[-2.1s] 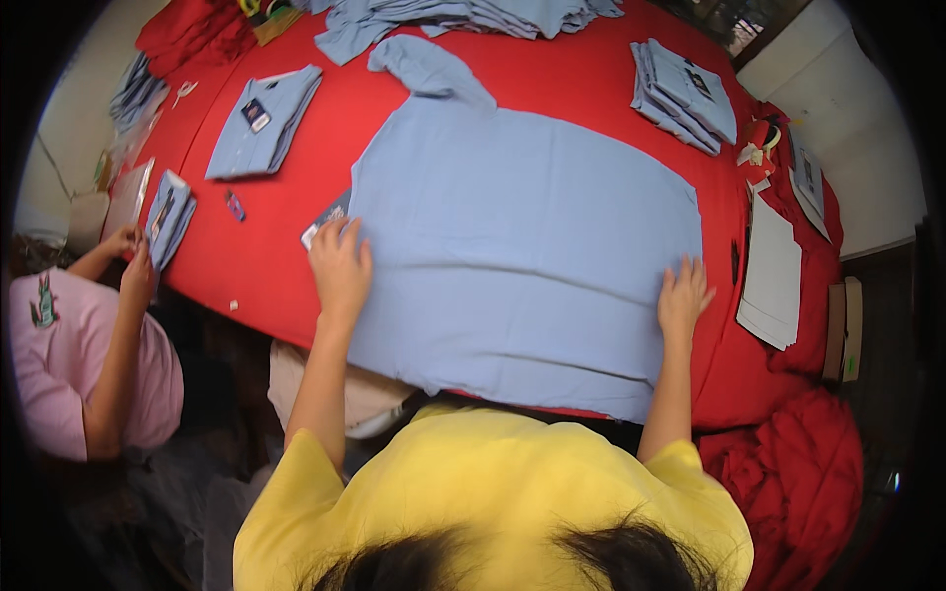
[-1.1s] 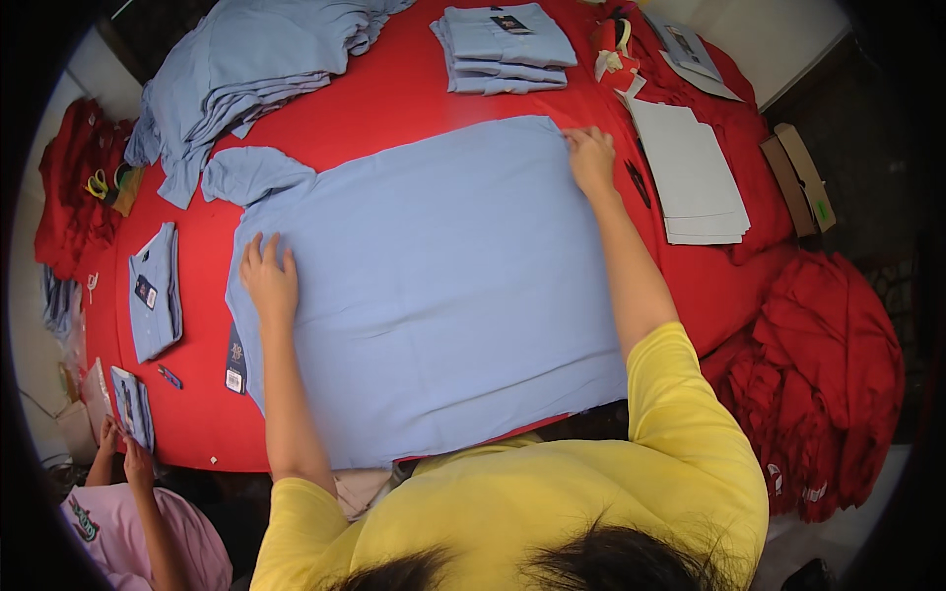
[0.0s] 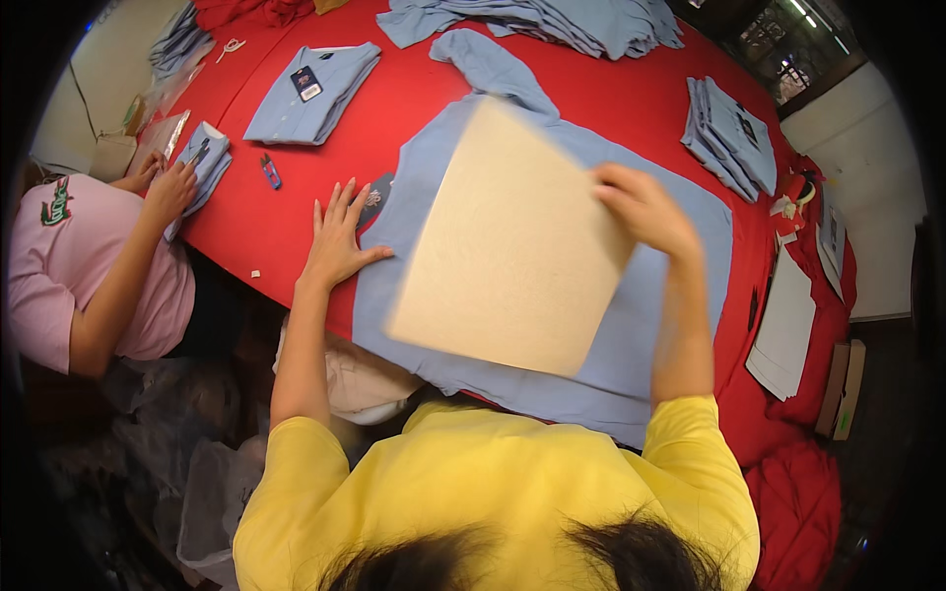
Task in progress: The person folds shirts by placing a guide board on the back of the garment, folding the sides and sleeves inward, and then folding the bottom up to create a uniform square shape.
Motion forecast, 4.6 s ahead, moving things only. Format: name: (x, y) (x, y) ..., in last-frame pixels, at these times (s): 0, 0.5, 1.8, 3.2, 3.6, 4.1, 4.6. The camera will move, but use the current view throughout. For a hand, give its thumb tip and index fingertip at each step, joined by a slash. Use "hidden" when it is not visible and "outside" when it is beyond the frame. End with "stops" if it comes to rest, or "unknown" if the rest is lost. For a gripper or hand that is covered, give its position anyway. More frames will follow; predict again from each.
light blue buttoned shirt: (621, 303) (621, 303) (537, 280) (565, 321) (547, 320) (541, 326) (532, 314)
cardboard guide sheet: (510, 244) (467, 225) (493, 246) stops
left hand: (387, 250)/(364, 185) (449, 256)/(447, 215) (446, 227)/(423, 177) (429, 240)/(443, 206) (429, 235)/(430, 222) (433, 233)/(448, 188) (418, 163)/(435, 178)
right hand: (599, 193)/(589, 187) (512, 168)/(502, 164) (448, 224)/(450, 196) (681, 288)/(709, 272) (526, 332)/(544, 307) (572, 346)/(570, 342) (409, 400)/(417, 391)

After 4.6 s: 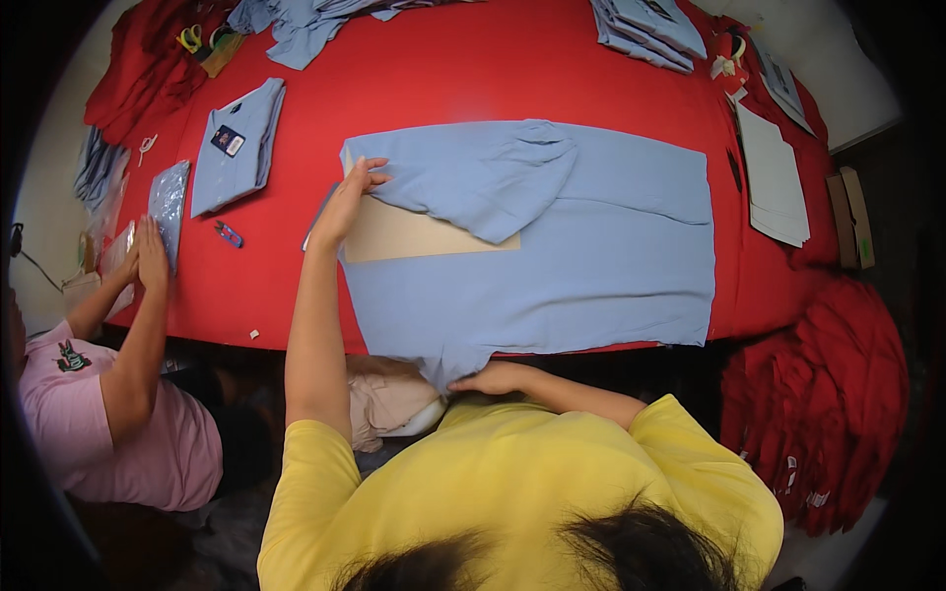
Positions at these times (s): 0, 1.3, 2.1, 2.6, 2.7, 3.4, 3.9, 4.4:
light blue buttoned shirt: (525, 248) (539, 188) (495, 191) (482, 183) (487, 181) (535, 193) (516, 181) (504, 184)
left hand: (359, 160)/(383, 169) (372, 159)/(358, 164) (357, 178)/(349, 166) (379, 184)/(361, 169) (373, 186)/(360, 174) (493, 190)/(511, 170) (568, 172)/(552, 147) (553, 193)/(555, 163)
right hand: (448, 387)/(453, 377) (689, 170)/(694, 172) (476, 73)/(459, 64) (456, 32)/(436, 25) (530, 79)/(503, 68) (689, 217)/(709, 210) (625, 198)/(627, 177) (646, 187)/(641, 183)

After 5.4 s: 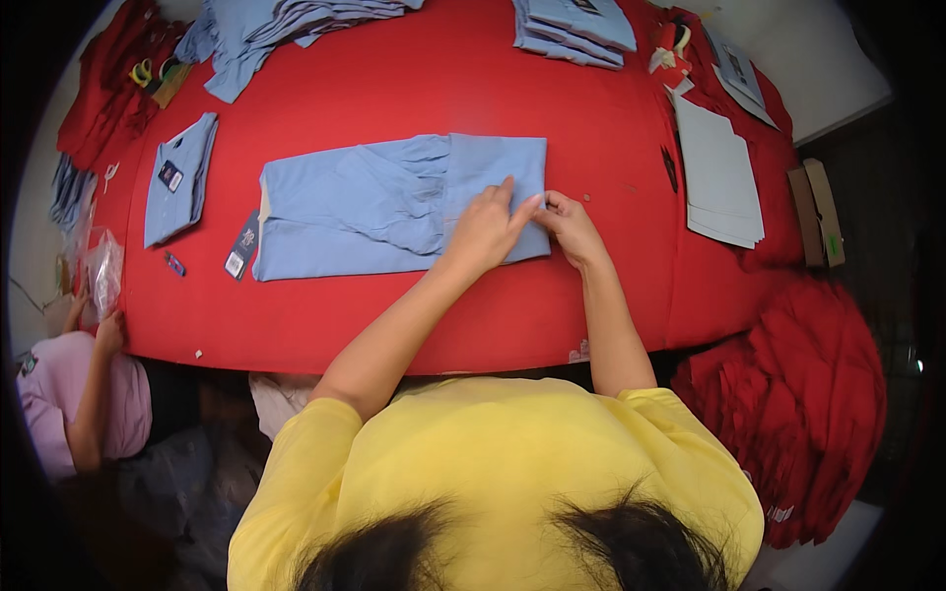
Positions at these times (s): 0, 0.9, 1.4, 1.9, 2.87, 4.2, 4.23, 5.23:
light blue buttoned shirt: (402, 204) (397, 201) (539, 196) (538, 194) (539, 196) (448, 223) (444, 220) (342, 212)
left hand: (527, 209)/(503, 177) (348, 220)/(340, 230) (487, 267)/(493, 252) (474, 229)/(467, 206) (483, 225)/(462, 224) (384, 145)/(375, 144) (386, 144)/(376, 142) (295, 174)/(292, 175)
right hand: (533, 207)/(527, 208) (451, 176)/(465, 145) (482, 188)/(494, 144) (590, 253)/(595, 238) (573, 237)/(587, 248) (505, 170)/(493, 133) (509, 172)/(494, 133) (397, 163)/(382, 127)

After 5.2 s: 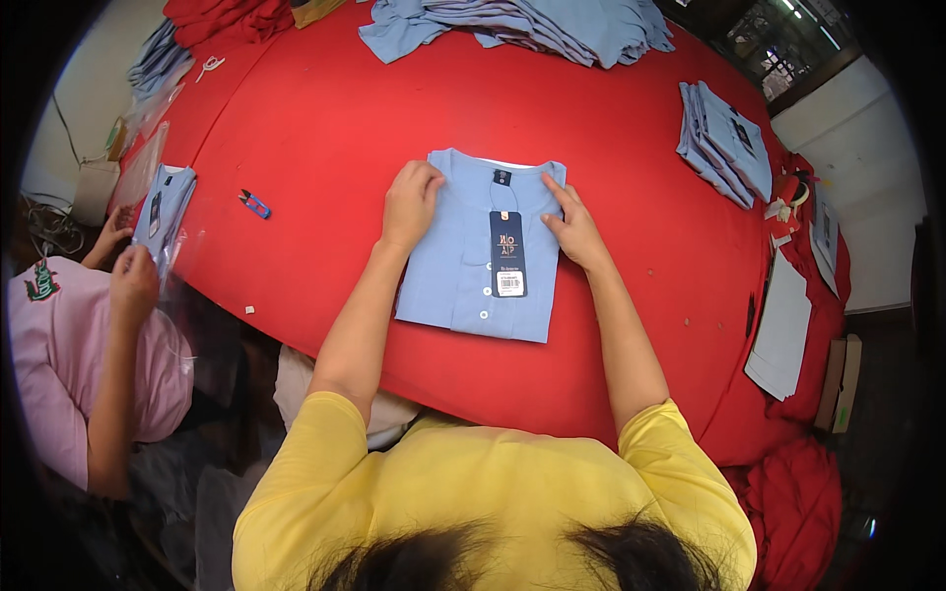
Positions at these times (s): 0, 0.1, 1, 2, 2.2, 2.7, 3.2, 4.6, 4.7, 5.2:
light blue buttoned shirt: (482, 245) (483, 246) (469, 226) (305, 112) stops
light blue buttoned shirt: outside outside outside outside outside (613, 187) (592, 278) (630, 332) (635, 334) (758, 275)
left hand: (439, 178)/(436, 177) (427, 169)/(427, 173) (437, 150)/(424, 149) (441, 57)/(436, 68) (452, 40)/(468, 60) (437, 46)/(430, 29) (387, 299)/(386, 283) (385, 228)/(404, 217) (292, 240)/(325, 209) unknown
right hand: (545, 218)/(544, 176) (546, 217)/(544, 176) (533, 208)/(534, 167) (626, 35)/(626, 32) (659, 86)/(660, 82) (775, 239)/(774, 238) (703, 400)/(704, 393) (691, 315)/(710, 282) (665, 317)/(669, 288) (854, 444)/(856, 431)

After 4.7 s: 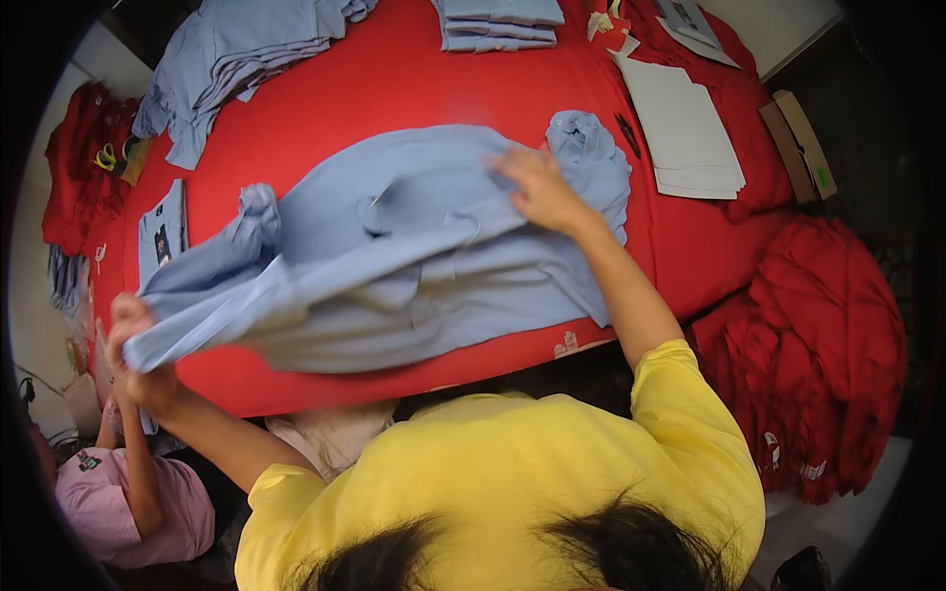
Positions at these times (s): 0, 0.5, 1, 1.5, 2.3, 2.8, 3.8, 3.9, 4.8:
light blue buttoned shirt: (414, 244) (536, 90) (518, 34) (417, 237) (415, 237) (395, 228) (414, 208) (417, 208) (418, 217)
right hand: (517, 198)/(496, 170) (845, 193)/(837, 178) (847, 409)/(903, 360) (434, 259)/(430, 236) (575, 205)/(582, 186) (528, 101)/(529, 82) (527, 96)/(542, 75) (529, 96)/(543, 75) (470, 70)/(478, 57)

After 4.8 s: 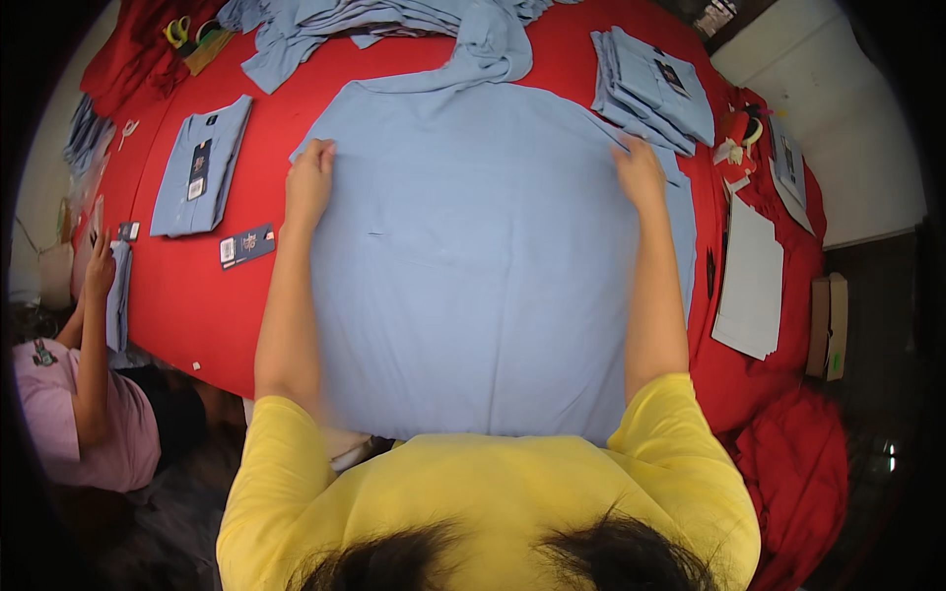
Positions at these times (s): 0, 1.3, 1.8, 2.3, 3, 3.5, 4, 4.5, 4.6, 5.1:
light blue buttoned shirt: (488, 259) (496, 268) (474, 276) (474, 276) (474, 276) (427, 275) (433, 308) stops
cardboard guide sheet: (749, 278) (750, 269) (726, 204) (372, 257) (607, 164) (556, 165) (362, 253) (345, 263) (347, 262) (353, 252)
left hand: (333, 148)/(328, 149) (270, 337)/(260, 336) (326, 311)/(309, 282) (277, 326)/(264, 305) (411, 316)/(396, 269) (326, 213)/(319, 199) (191, 329)/(188, 340) (369, 320)/(358, 304) (386, 281)/(369, 253) (392, 258)/(352, 222)
right hand: (611, 145)/(619, 133) (713, 253)/(728, 251) (736, 238)/(737, 216) (423, 190)/(425, 185) (562, 167)/(525, 166) (541, 167)/(504, 174) (426, 193)/(423, 190) (417, 185)/(417, 179) stops

